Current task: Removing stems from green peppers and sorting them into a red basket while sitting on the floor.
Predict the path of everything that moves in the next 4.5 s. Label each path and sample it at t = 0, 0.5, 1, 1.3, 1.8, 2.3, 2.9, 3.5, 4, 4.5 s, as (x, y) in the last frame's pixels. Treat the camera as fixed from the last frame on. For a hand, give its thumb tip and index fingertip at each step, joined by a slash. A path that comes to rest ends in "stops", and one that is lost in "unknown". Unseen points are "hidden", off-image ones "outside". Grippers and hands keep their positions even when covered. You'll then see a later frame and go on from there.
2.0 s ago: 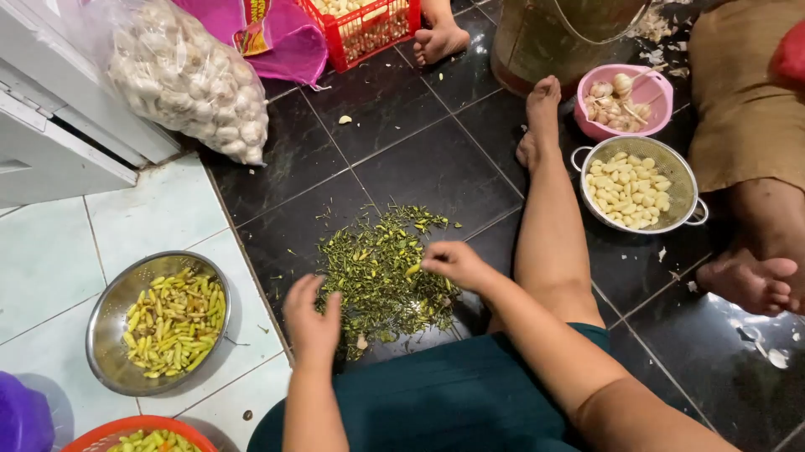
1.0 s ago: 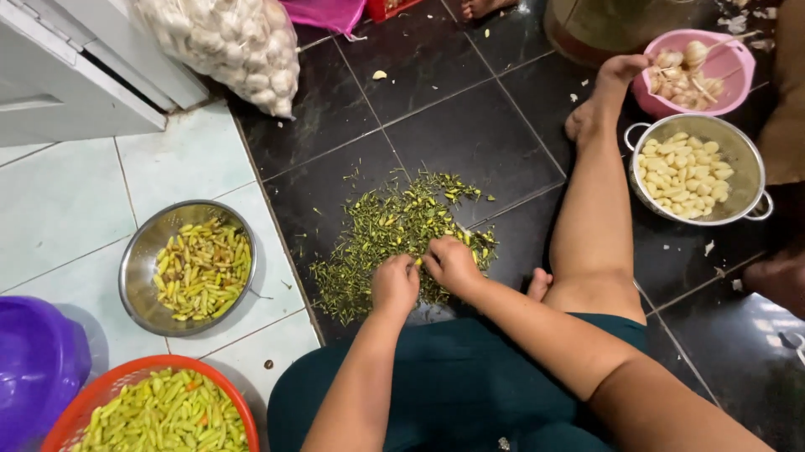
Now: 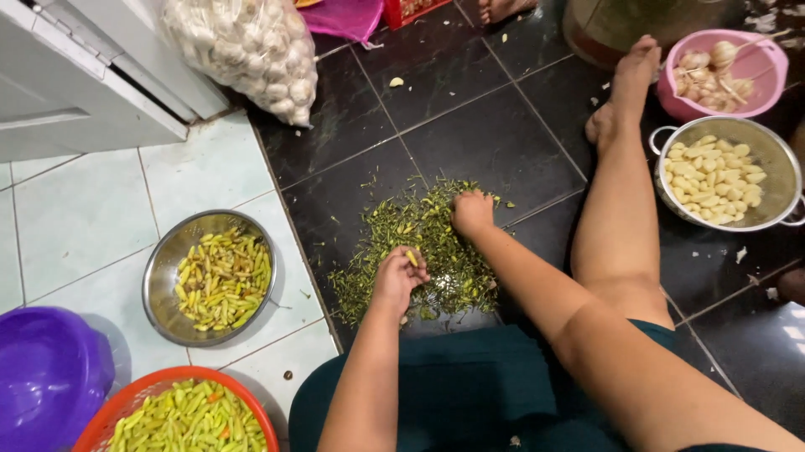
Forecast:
left hand: (408, 255)/(417, 253) (432, 249)/(433, 249) (429, 252)/(429, 248) (433, 255)/(432, 253) (421, 256)/(421, 252) (398, 250)/(402, 246) (407, 249)/(411, 249) (428, 257)/(429, 259) (423, 251)/(425, 257) (411, 255)/(420, 258)
right hand: (451, 215)/(457, 210) (444, 252)/(446, 252) (439, 258)/(441, 251) (440, 256)/(443, 253) (444, 248)/(451, 244) (488, 209)/(487, 205) (466, 201)/(470, 199) (436, 250)/(438, 253) (434, 235)/(445, 239) (476, 211)/(483, 205)

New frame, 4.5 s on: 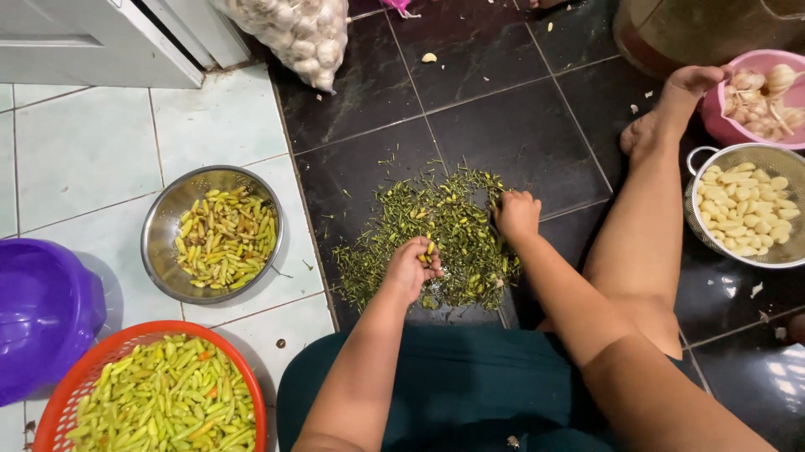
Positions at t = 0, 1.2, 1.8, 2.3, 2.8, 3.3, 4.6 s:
left hand: (426, 243)/(434, 247) (448, 245)/(445, 248) (432, 245)/(433, 243) (430, 241)/(434, 247) (435, 244)/(438, 250) (438, 248)/(436, 247) (427, 246)/(429, 244)
right hand: (493, 209)/(502, 205) (453, 250)/(461, 249) (507, 220)/(512, 220) (485, 241)/(489, 235) (462, 242)/(464, 239) (445, 246)/(446, 245) (488, 244)/(492, 230)

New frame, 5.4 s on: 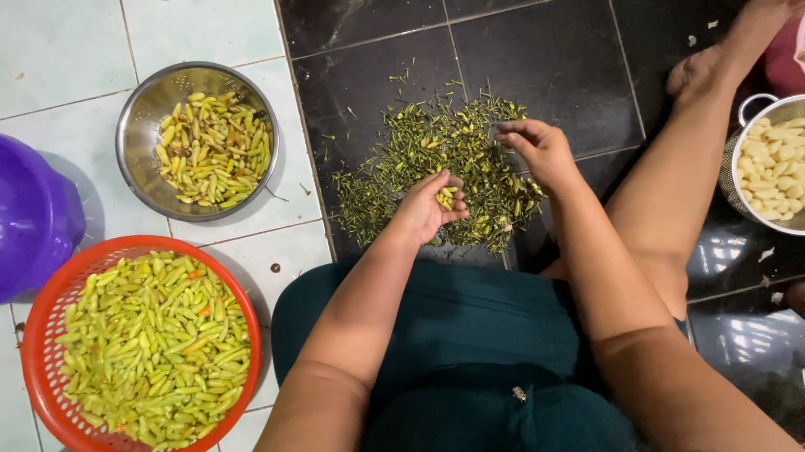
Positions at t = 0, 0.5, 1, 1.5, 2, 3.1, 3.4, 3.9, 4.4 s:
small green pepper: hidden hidden hidden hidden (502, 158) (468, 180) (458, 187) (449, 187) hidden
left hand: (447, 167)/(459, 180) (450, 173)/(451, 183) (448, 171)/(451, 182) (437, 167)/(452, 180) (441, 169)/(452, 179) (466, 198)/(463, 203) (462, 196)/(460, 200) (447, 185)/(457, 186) (452, 182)/(457, 190)
right hand: (508, 137)/(503, 124) (486, 168)/(486, 156) (503, 160)/(500, 149) (494, 179)/(502, 171) (505, 167)/(509, 156) (466, 175)/(471, 178) (476, 168)/(482, 173) (502, 185)/(507, 169) (498, 176)/(504, 163)

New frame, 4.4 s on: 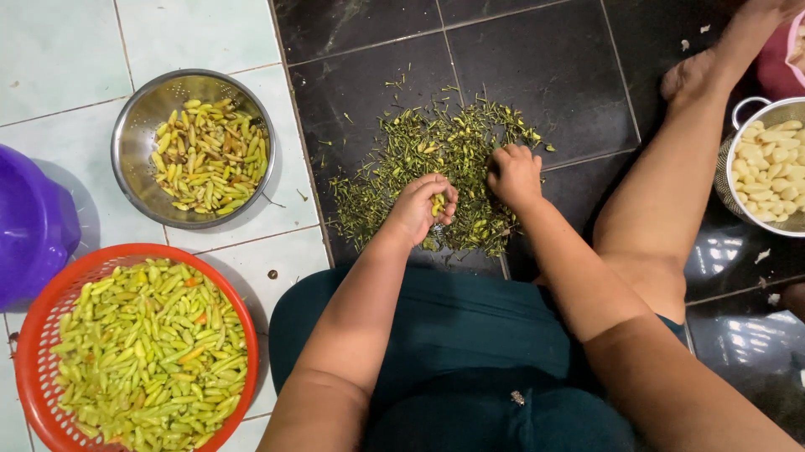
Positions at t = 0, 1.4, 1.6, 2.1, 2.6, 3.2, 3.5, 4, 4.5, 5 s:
left hand: (444, 183)/(450, 191) (447, 180)/(446, 182) (444, 175)/(444, 183) (451, 180)/(453, 190) (432, 173)/(442, 176) (454, 177)/(454, 185) (461, 186)/(454, 188) (453, 183)/(451, 187) (454, 182)/(452, 189) (447, 180)/(448, 182)
right hand: (490, 176)/(496, 163) (461, 186)/(459, 175) (462, 185)/(466, 179) (463, 180)/(467, 182) (513, 175)/(518, 171) (482, 175)/(480, 168) (461, 195)/(462, 185) (466, 185)/(464, 179) (459, 190)/(466, 188) (520, 217)/(532, 211)

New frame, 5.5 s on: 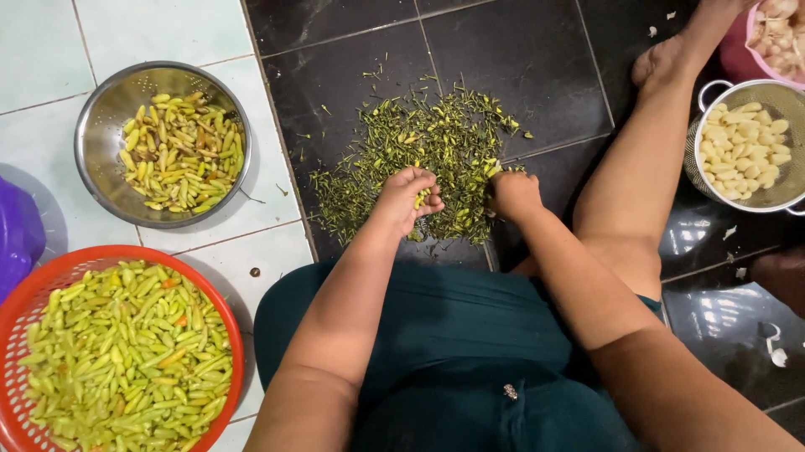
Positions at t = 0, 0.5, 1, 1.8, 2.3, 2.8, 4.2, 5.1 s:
left hand: (432, 176)/(431, 176) (431, 182)/(434, 177) (432, 182)/(436, 178) (453, 191)/(450, 190) (453, 193)/(452, 194) (439, 179)/(443, 189) (451, 184)/(450, 186) (443, 176)/(436, 180)
right hand: (486, 204)/(497, 191) (493, 181)/(500, 178) (486, 190)/(492, 179) (458, 185)/(463, 184) (473, 159)/(479, 168) (497, 171)/(496, 167) (458, 177)/(463, 179) (450, 185)/(455, 182)

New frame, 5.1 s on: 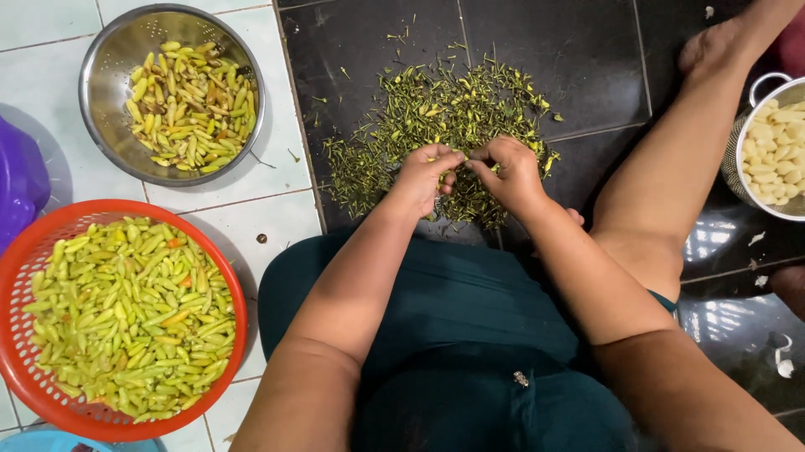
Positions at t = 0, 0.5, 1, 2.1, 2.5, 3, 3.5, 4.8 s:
handful of small green peppers: (434, 164) (429, 163) (439, 168) (450, 176) (441, 178) (442, 176) (445, 181) (360, 125)
small green pepper: hidden hidden (490, 163) (467, 164) (458, 157) hidden hidden hidden
small green pepper: hidden hidden hidden hidden hidden (538, 139) (517, 141) (363, 98)
left hand: (462, 152)/(455, 155) (434, 141)/(439, 140) (447, 143)/(448, 146) (466, 163)/(463, 165) (457, 154)/(453, 155) (454, 154)/(452, 151) (460, 162)/(465, 152) (357, 107)/(356, 116)
right hand: (470, 162)/(475, 160) (483, 199)/(482, 186) (489, 174)/(495, 164) (475, 163)/(482, 164) (532, 145)/(535, 140) (537, 152)/(551, 150) (526, 151)/(528, 146) (488, 149)/(495, 156)

